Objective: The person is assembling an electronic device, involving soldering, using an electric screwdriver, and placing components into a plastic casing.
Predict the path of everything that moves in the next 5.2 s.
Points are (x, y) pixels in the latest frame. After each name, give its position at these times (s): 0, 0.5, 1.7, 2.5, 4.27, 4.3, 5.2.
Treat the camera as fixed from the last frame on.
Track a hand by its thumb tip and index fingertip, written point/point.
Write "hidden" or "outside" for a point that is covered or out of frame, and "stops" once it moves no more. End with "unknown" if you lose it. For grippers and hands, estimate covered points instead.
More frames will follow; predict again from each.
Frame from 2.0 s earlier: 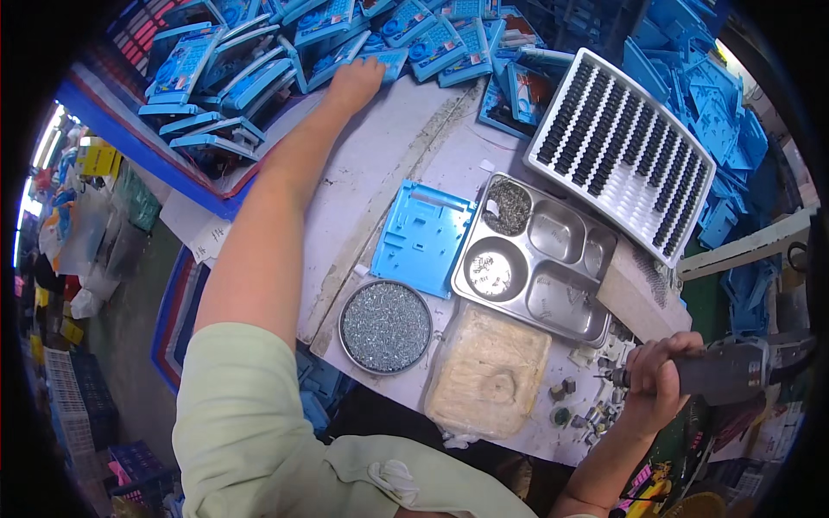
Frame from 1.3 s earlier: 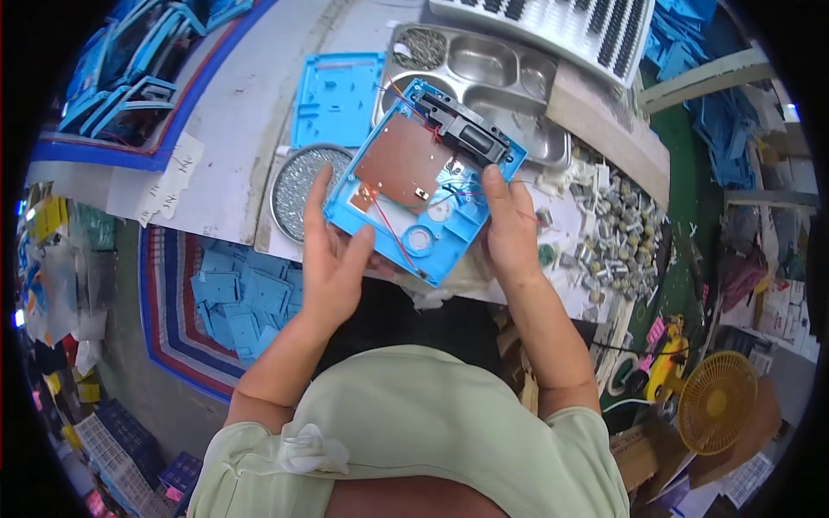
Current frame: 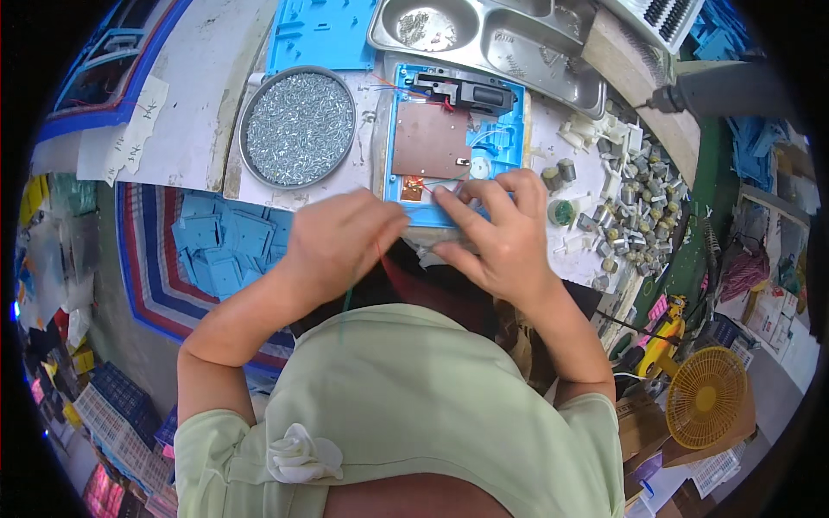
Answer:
small round black speaker: hidden hidden (588, 172) (473, 219) (478, 226) stops
white plastic latch: hidden hidden hidden hidden (562, 117) (561, 118) (578, 108)
left hand: (391, 228)/(398, 214) (395, 240)/(399, 221) (378, 230)/(388, 218) (380, 242)/(392, 230) (533, 91)/(529, 85) (533, 92)/(529, 87) (535, 77)/(527, 87)
right hand: (440, 248)/(446, 199) (409, 235)/(411, 209) (600, 180)/(606, 169) (474, 234)/(480, 219) (570, 93)/(548, 114) (569, 94)/(546, 114) (570, 108)/(570, 110)

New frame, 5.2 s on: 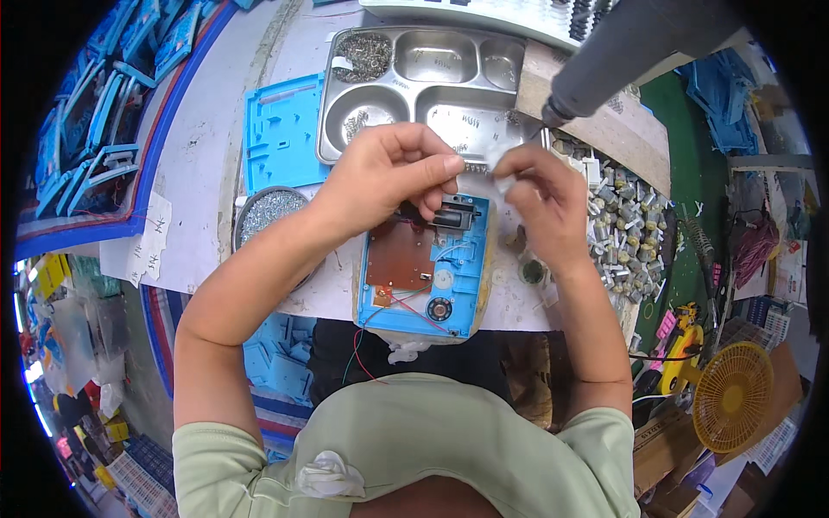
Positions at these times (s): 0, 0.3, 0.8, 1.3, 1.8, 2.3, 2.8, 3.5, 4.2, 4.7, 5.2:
white plastic latch: (504, 176) (478, 170) (487, 168) (481, 195) (475, 217) (474, 173) (466, 238) (454, 325) (508, 332) (452, 284) (444, 276)
small metal coil spring: (474, 167) (469, 167) (470, 167) (471, 175) (462, 201) (463, 170) hidden hidden (479, 330) (464, 310) (450, 292)
left hand: (454, 163)/(453, 172) (453, 165)/(451, 174) (457, 151)/(450, 192) (467, 191)/(447, 182) (457, 219)/(435, 215) (450, 169)/(461, 195) (451, 156)/(425, 200) (431, 331)/(440, 326) (459, 243)/(444, 244) (422, 265)/(427, 257) (421, 266)/(422, 260)
right hand: (494, 181)/(498, 180) (482, 162)/(484, 184) (474, 180)/(490, 165) (470, 175)/(474, 192) (461, 182)/(463, 215) (479, 181)/(479, 158) (479, 152)/(486, 147) (469, 345)/(458, 321) (511, 344)/(510, 306) (470, 297)/(470, 276) (456, 289)/(457, 273)

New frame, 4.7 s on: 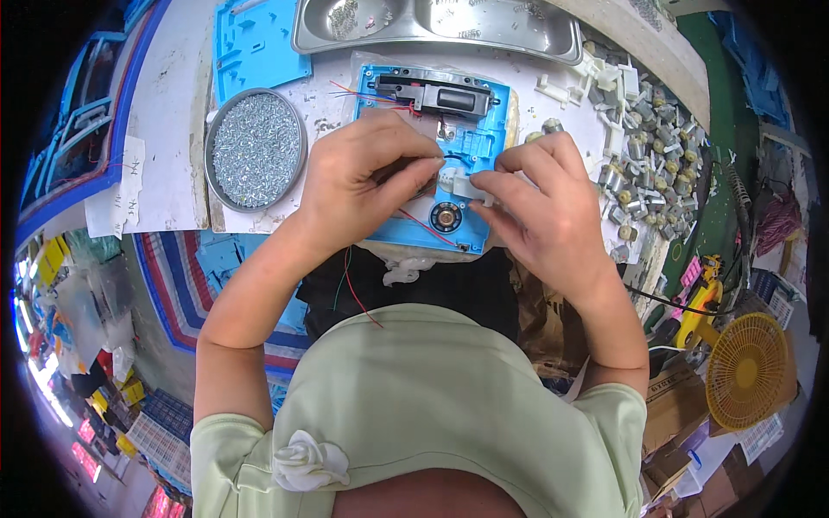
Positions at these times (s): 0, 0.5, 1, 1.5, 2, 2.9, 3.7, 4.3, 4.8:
small metal coil spring: (480, 220) (461, 197) (444, 177) hidden hidden hidden hidden hidden hidden
small gray metal motor: hidden hidden hidden (551, 176) (610, 180) (585, 181) (624, 186) (555, 179) (478, 207)
left hand: (425, 164)/(432, 153) (425, 165)/(425, 157) (425, 163)/(428, 147) (535, 190)/(540, 156) outside outside outside (431, 233)/(445, 223) (449, 231)/(456, 178)
right hand: (486, 206)/(486, 179) (468, 197)/(469, 177) (559, 129)/(571, 118) (554, 203)/(572, 163) (609, 218)/(624, 192) (581, 215)/(600, 180) (613, 210)/(633, 172) (571, 194)/(559, 168) (479, 234)/(473, 174)

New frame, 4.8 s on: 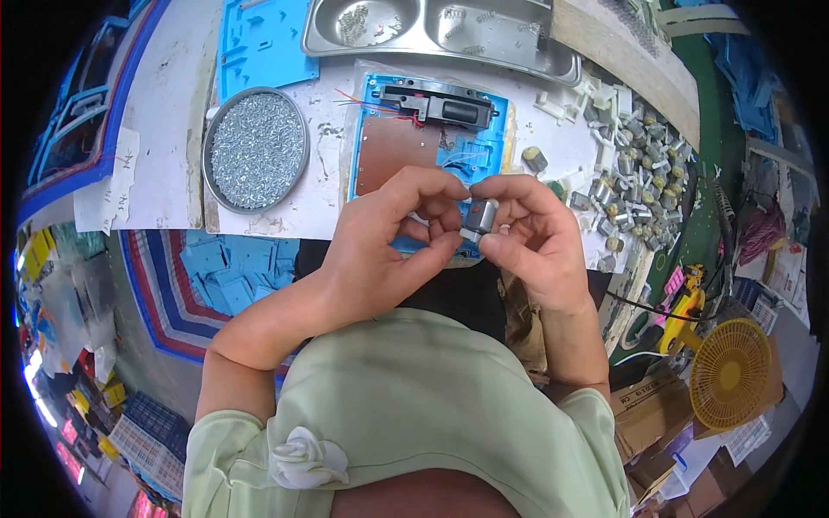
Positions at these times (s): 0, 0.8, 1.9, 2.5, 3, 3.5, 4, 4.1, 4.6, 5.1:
blue plastic casing with circuit board and wires: (427, 155) (427, 155) (427, 155) (431, 168) (425, 170) (431, 175) stops
small gray metal motor: (479, 216) (471, 233) (473, 152) (483, 158) hidden hidden hidden hidden hidden (480, 157)
left hand: (450, 238)/(460, 188) (440, 237)/(441, 222) (421, 217)/(439, 199) (403, 184)/(407, 175) (398, 175)/(394, 168) (398, 182)/(401, 138) (418, 144)/(420, 128) (421, 147)/(424, 133) (426, 159)/(432, 145) (448, 159)/(463, 143)
right hand: (480, 242)/(475, 184) (472, 247)/(480, 223) (484, 168)/(490, 143) (496, 170)/(498, 146) (442, 152)/(432, 135) (470, 150)/(473, 141) (456, 174)/(455, 160) (459, 172)/(456, 158) (471, 159)/(474, 145) (531, 172)/(538, 161)

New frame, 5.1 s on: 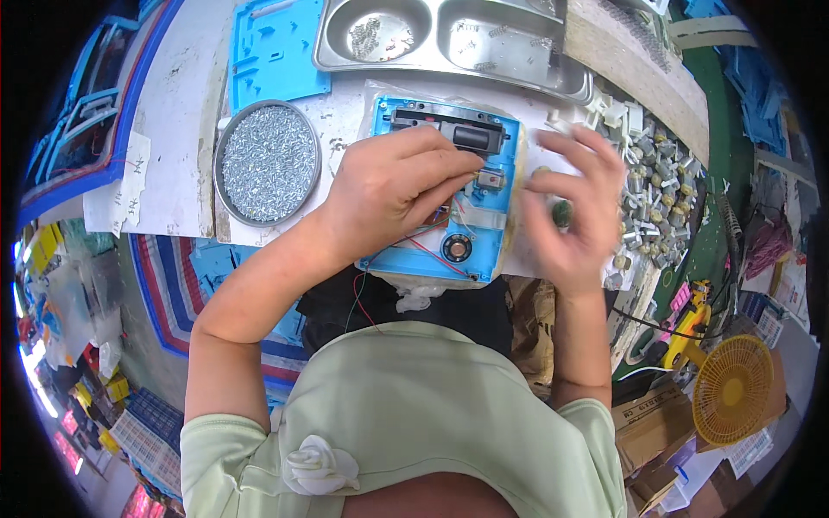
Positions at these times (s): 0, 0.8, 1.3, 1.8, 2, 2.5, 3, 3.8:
black-handled soldering iron: hidden (726, 331) (580, 273) (570, 270) (567, 268) (565, 272) (574, 268) (576, 252)
left hand: (458, 179)/(474, 164) (463, 191)/(475, 180) (460, 193)/(475, 182) (457, 194)/(476, 181) (457, 194)/(476, 182) (456, 191)/(477, 181) (458, 191)/(477, 181) (454, 174)/(477, 162)
right hand: (540, 193)/(547, 183) (729, 331)/(730, 319) (574, 285)/(588, 256) (561, 283)/(577, 255) (558, 280)/(574, 252) (554, 277)/(566, 263) (562, 277)/(578, 256) (563, 261)/(582, 237)

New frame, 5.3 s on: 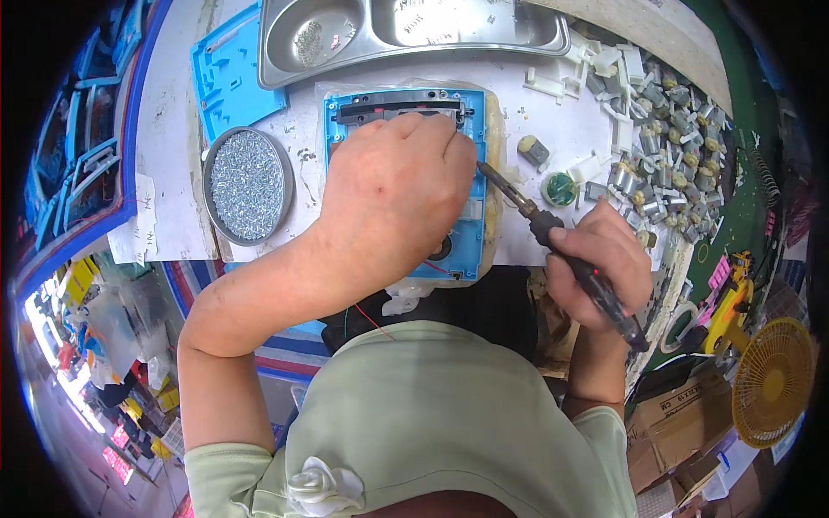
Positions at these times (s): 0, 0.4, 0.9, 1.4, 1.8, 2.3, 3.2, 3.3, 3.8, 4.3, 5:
black-handled soldering iron: (561, 246) (584, 241) (578, 241) (581, 239) (592, 239) (583, 234) (476, 103) (483, 102) (500, 114) (551, 187) (516, 232)
left hand: (440, 180)/(442, 171) (433, 175)/(452, 159) (440, 166)/(454, 156) (435, 177)/(437, 167) (330, 152)/(332, 123) (395, 202)/(425, 186) (401, 145)/(407, 140) (411, 146)/(416, 144) (420, 157)/(421, 148) (396, 158)/(385, 151) (392, 155)/(385, 148)
right hand: (551, 246)/(556, 229) (574, 254)/(590, 222) (566, 247)/(581, 218) (567, 249)/(584, 221) (581, 253)/(599, 221) (571, 250)/(591, 215) (433, 143)/(444, 66) (436, 143)/(453, 65) (448, 156)/(469, 88) (522, 199)/(551, 155) (496, 237)/(510, 215)

